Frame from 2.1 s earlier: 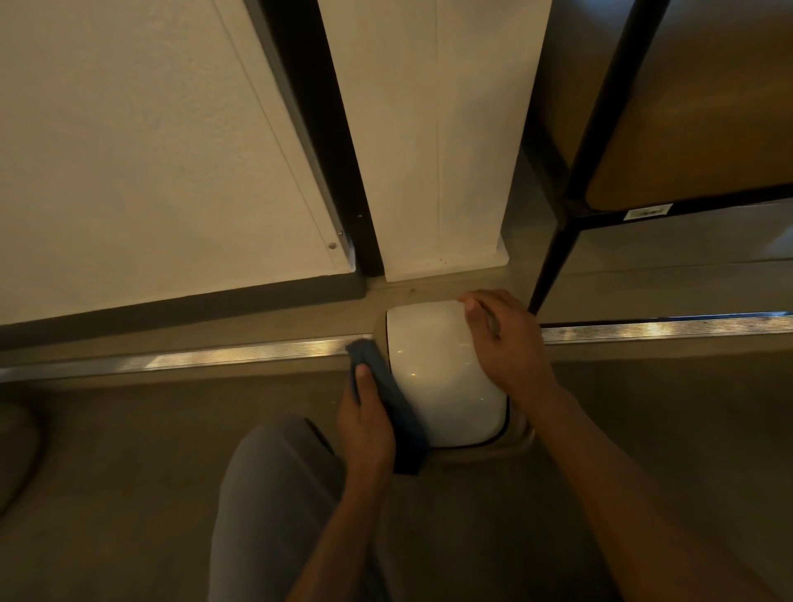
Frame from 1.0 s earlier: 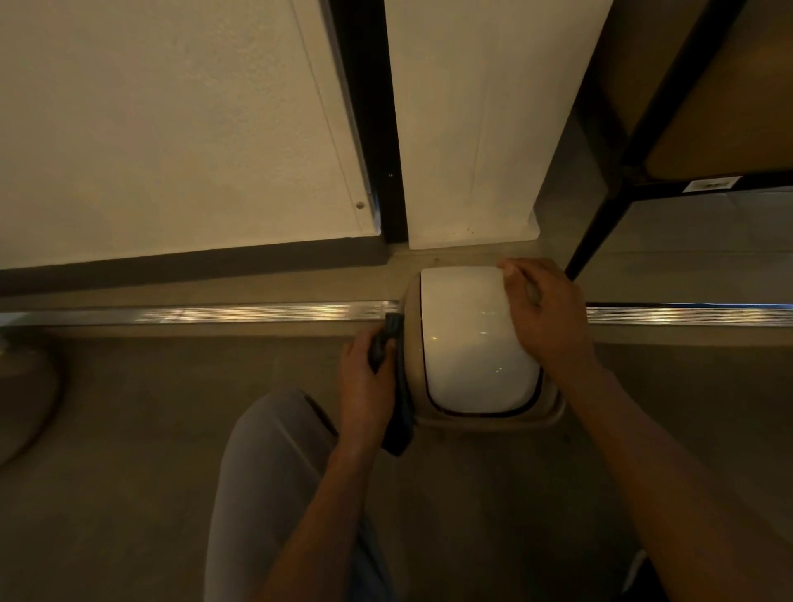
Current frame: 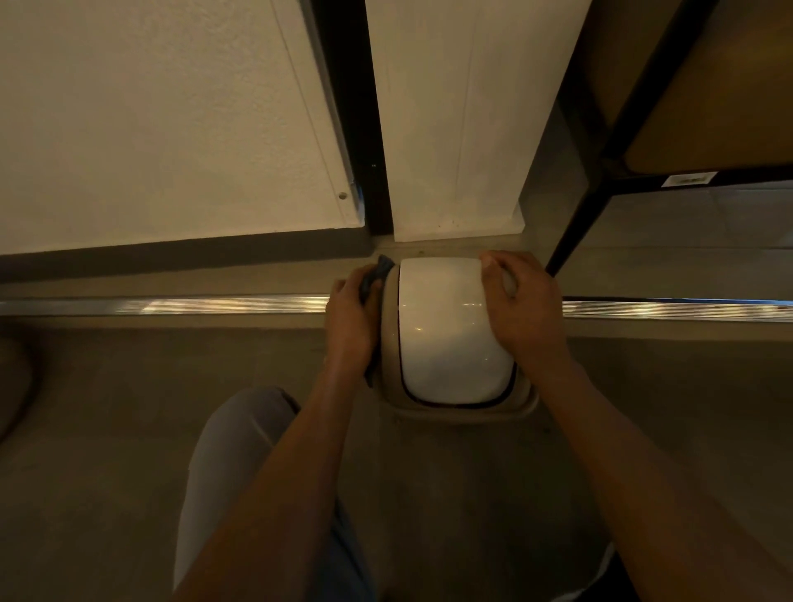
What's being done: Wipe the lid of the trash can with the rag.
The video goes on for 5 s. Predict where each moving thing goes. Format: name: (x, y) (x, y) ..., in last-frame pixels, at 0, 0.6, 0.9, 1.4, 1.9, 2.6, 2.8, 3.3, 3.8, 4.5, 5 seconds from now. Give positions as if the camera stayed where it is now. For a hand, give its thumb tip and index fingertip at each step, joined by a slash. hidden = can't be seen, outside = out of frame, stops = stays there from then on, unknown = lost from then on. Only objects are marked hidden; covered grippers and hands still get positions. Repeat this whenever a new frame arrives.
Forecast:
blue rag: (375, 288) (372, 343) (407, 409) (473, 418) (497, 413) (472, 408) (427, 407) (414, 405) (421, 404) (484, 412) (556, 317)
left hand: (377, 282)/(376, 267) (363, 329)/(360, 310) (387, 405)/(361, 392) (452, 416)/(414, 418) (467, 414)/(425, 427) (444, 411)/(405, 423) (393, 413)/(364, 419) (378, 414)/(350, 419) (383, 410)/(362, 412) (460, 400)/(437, 375) (567, 271)/(539, 246)
right hand: (491, 261)/(484, 257) (470, 264)/(483, 254) (468, 267)/(479, 253) (467, 275)/(479, 257) (471, 276)/(473, 256) (471, 277)/(471, 257) (472, 277)/(471, 258) (472, 277)/(471, 260) (470, 279)/(469, 262) (469, 280)/(466, 259) (563, 291)/(520, 269)

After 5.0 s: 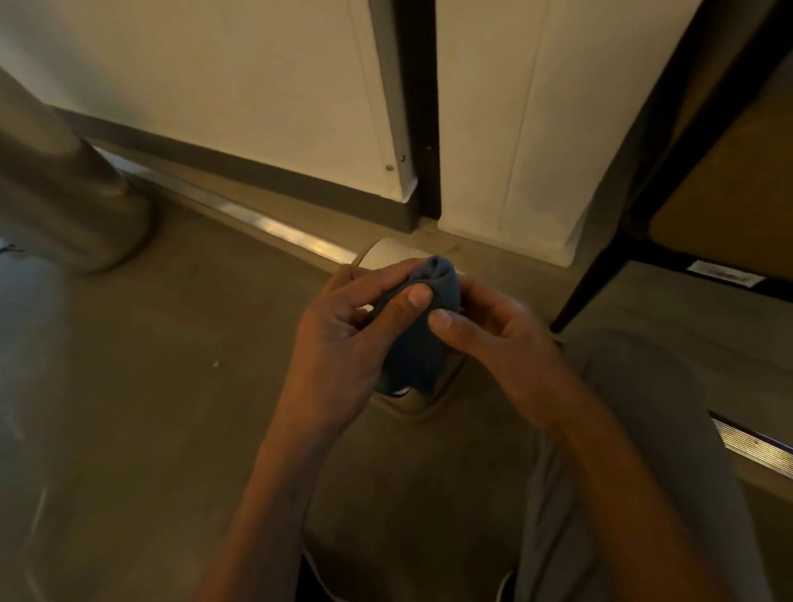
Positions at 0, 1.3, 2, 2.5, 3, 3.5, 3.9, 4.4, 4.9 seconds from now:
blue rag: (414, 335) (491, 332) (481, 350) (485, 346) (489, 328) (456, 253) (491, 300) (475, 281) (452, 255)
left hand: (420, 295)/(428, 266) (442, 282)/(446, 259) (436, 282)/(443, 260) (437, 282)/(446, 263) (435, 285)/(444, 265) (438, 285)/(441, 262) (438, 285)/(435, 263) stops
right hand: (433, 316)/(422, 282) (490, 334)/(496, 312) (481, 356)/(480, 339) (485, 357)/(485, 340) (494, 335)/(492, 313) (469, 249)/(465, 249) (488, 258)/(475, 272) (467, 249)/(458, 267) (466, 245)/(464, 264)

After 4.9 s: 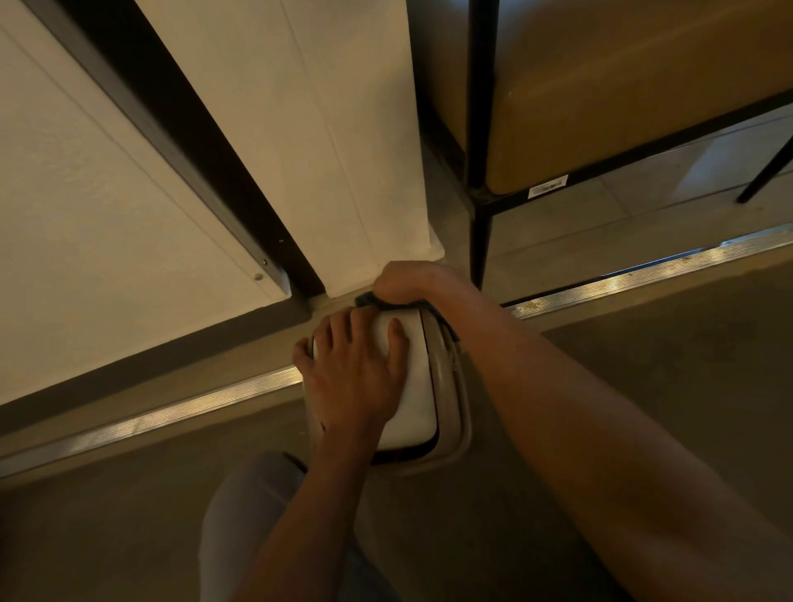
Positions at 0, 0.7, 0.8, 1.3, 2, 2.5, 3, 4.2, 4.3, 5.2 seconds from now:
blue rag: (377, 302) (387, 300) (414, 303) (422, 312) (415, 324) (493, 359) (556, 283) (493, 334) (492, 337) hidden
left hand: (393, 327)/(372, 317) (393, 327)/(372, 318) (392, 328)/(373, 317) (393, 327)/(372, 318) (384, 328)/(372, 317) (385, 327)/(374, 312) (482, 294)/(487, 265) (483, 332)/(476, 325) (476, 335)/(472, 326) unknown
right hand: (382, 285)/(390, 302) (391, 295)/(393, 309) (415, 296)/(407, 306) (420, 301)/(402, 308) (428, 326)/(411, 304) (497, 310)/(476, 303) (568, 218)/(531, 215) (522, 345)/(510, 317) (516, 343)/(510, 323) unknown

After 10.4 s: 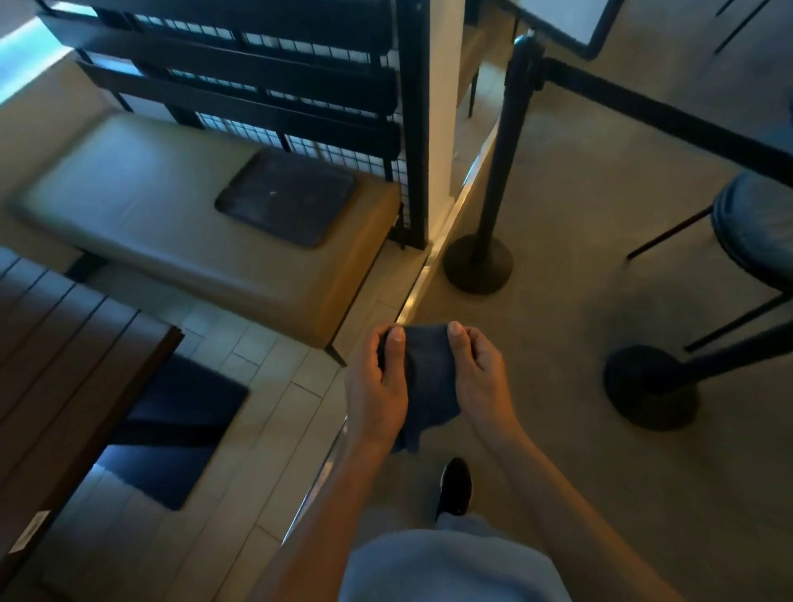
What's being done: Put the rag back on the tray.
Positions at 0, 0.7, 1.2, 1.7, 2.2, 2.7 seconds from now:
blue rag: (426, 379) (410, 193) (365, 137) (323, 126) (289, 147) (303, 194)
left hand: (396, 333)/(404, 332) (381, 163)/(388, 167) (335, 120)/(341, 126) (291, 114)/(295, 120) (261, 140)/(266, 146) (278, 190)/(282, 195)
right hand: (453, 326)/(436, 340) (419, 156)/(413, 174) (363, 105)/(362, 125) (316, 109)/(310, 112) (282, 134)/(277, 136) (293, 182)/(292, 185)

